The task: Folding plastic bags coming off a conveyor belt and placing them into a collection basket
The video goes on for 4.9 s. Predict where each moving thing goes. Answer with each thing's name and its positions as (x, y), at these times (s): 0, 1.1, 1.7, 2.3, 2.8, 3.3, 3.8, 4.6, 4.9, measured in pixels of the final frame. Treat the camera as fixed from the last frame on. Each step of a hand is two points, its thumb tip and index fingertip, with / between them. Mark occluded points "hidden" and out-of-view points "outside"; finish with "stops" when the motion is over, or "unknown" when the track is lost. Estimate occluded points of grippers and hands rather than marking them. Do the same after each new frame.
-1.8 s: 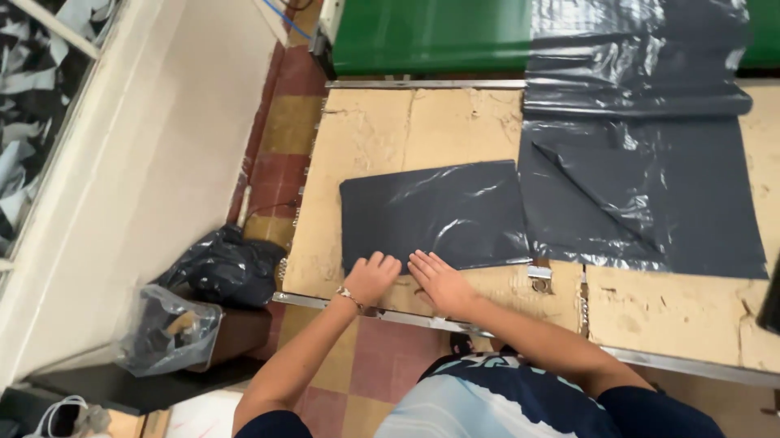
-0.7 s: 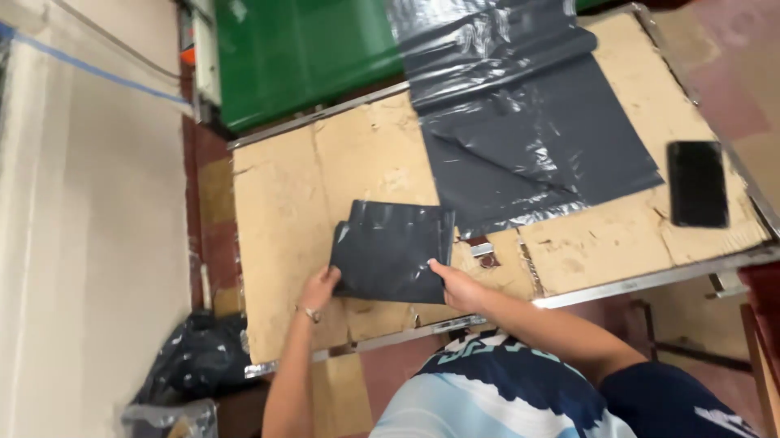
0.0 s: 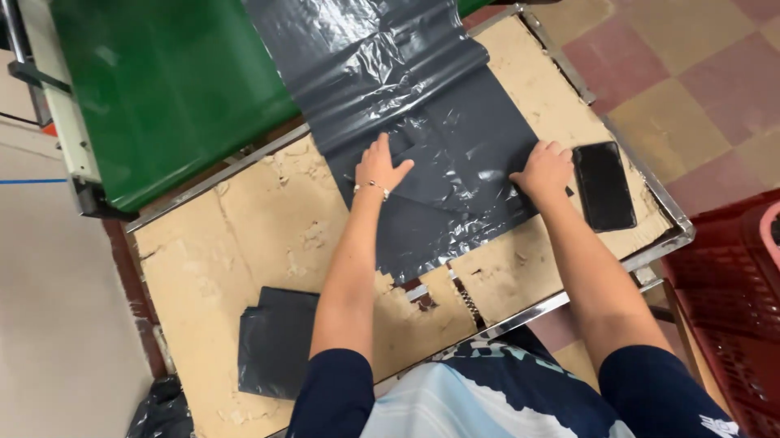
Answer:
dark grey plastic bag: (402, 116) (385, 123) (464, 302) (410, 174) (406, 152) (434, 187) (431, 197) (487, 202) (493, 202)
left hand: (409, 165)/(387, 139) (410, 270)/(399, 242) outside (308, 167)/(311, 180) (414, 179)/(398, 159) (313, 175)/(350, 163) (353, 217)/(334, 211) (425, 191)/(436, 206) (437, 194)/(420, 195)
right hand: (512, 176)/(544, 150) (515, 133)/(538, 104) (693, 254)/(685, 214) (442, 73)/(449, 63) (430, 56)/(450, 33) (479, 118)/(476, 105) (542, 197)/(522, 187) (519, 237)/(515, 248) (530, 227)/(525, 230)

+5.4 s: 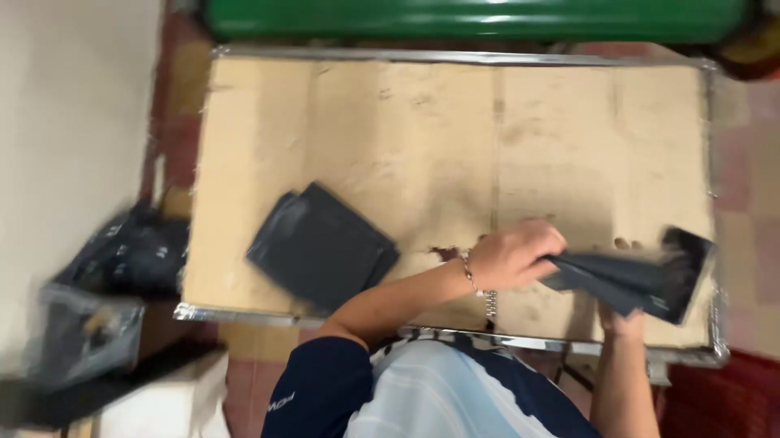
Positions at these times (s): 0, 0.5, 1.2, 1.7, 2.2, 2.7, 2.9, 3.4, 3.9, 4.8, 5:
dark grey plastic bag: (322, 247) (328, 249) (304, 278) hidden hidden hidden hidden hidden hidden hidden hidden
dark grey plastic bag: (615, 280) (523, 260) (342, 232) (313, 249) (331, 239) (434, 292) (607, 380) outside outside outside outside
left hand: (553, 250)/(550, 240) (267, 225)/(257, 221) (253, 233)/(276, 216) (271, 230)/(254, 215) (304, 207)/(278, 186) (426, 289)/(444, 278) (611, 394)/(624, 384) outside outside outside (638, 297)/(638, 296)
right hand: (601, 263)/(608, 258) (579, 263)/(582, 266) (405, 253)/(408, 242) (367, 275)/(382, 249) (311, 337)/(298, 294) (466, 314)/(480, 268) (629, 390)/(643, 368) outside outside outside outside

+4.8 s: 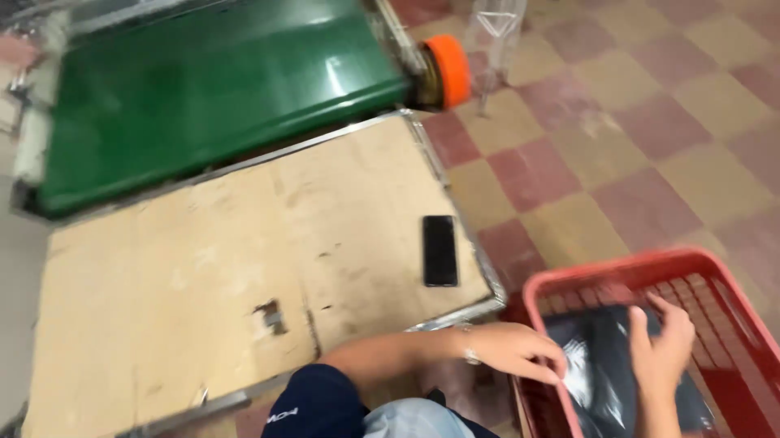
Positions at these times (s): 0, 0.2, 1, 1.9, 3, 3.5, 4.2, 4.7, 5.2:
dark grey plastic bag: hidden hidden (87, 77) (82, 261) (43, 303) outside (156, 277) (139, 271) (136, 272)
left hand: (544, 373)/(545, 370) (387, 279)/(392, 279) (149, 191)/(162, 195) (119, 371)/(133, 367) outside/(74, 424) outside (83, 289)/(79, 289) (177, 281)/(163, 262) (102, 281)/(150, 271)
right hand: (622, 308)/(635, 292) (484, 264)/(481, 252) (289, 143)/(285, 154) (220, 295)/(213, 308) (167, 340)/(160, 331) (172, 345)/(165, 339) (219, 204)/(227, 199) (211, 205)/(232, 193) (171, 221)/(174, 192)

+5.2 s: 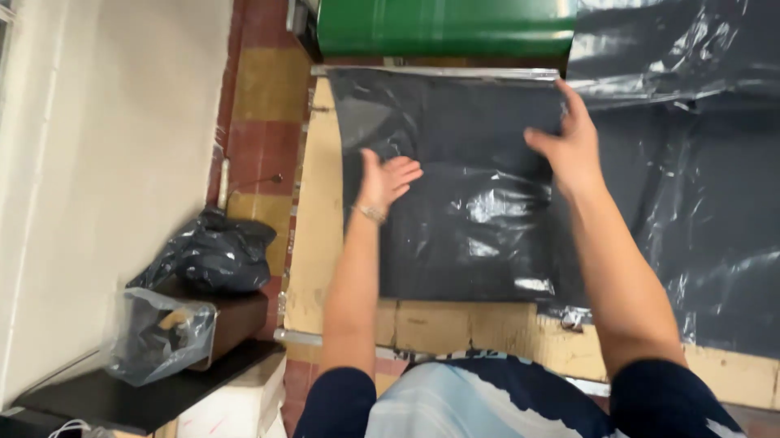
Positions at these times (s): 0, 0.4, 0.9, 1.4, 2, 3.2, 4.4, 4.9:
dark grey plastic bag: (457, 189) (447, 237) (442, 247) (445, 256) (421, 272) (424, 283) stops
dark grey plastic bag: (680, 164) (680, 164) (680, 164) (680, 164) (680, 164) (714, 194) outside (667, 202)
left hand: (367, 155)/(406, 159) (357, 188)/(351, 183) (440, 246)/(428, 210) (397, 320)/(388, 317) (379, 259)/(366, 244) (620, 336)/(626, 291) outside (543, 139)/(536, 144)
right hand: (524, 140)/(546, 98) (533, 266)/(529, 266) (443, 227)/(444, 198) (413, 337)/(410, 300) (569, 311)/(573, 298) (748, 277)/outside unknown

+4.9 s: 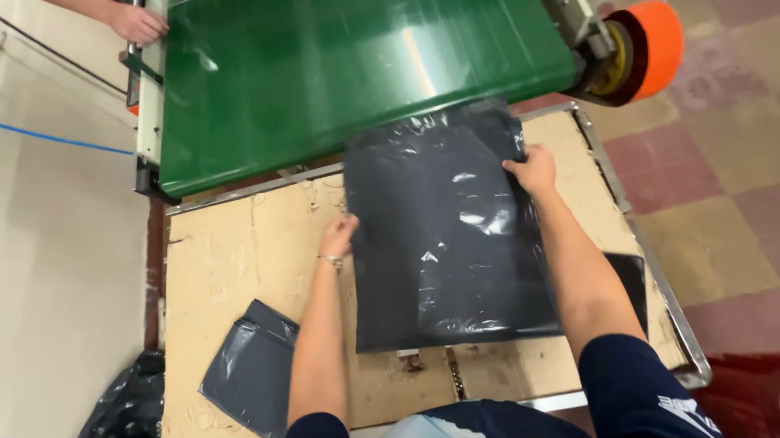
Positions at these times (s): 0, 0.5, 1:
left hand: (347, 211)/(353, 215) (472, 247)/(460, 219) (458, 235)/(456, 219)
right hand: (504, 164)/(515, 154) (500, 164)/(534, 150) (496, 151)/(500, 143)

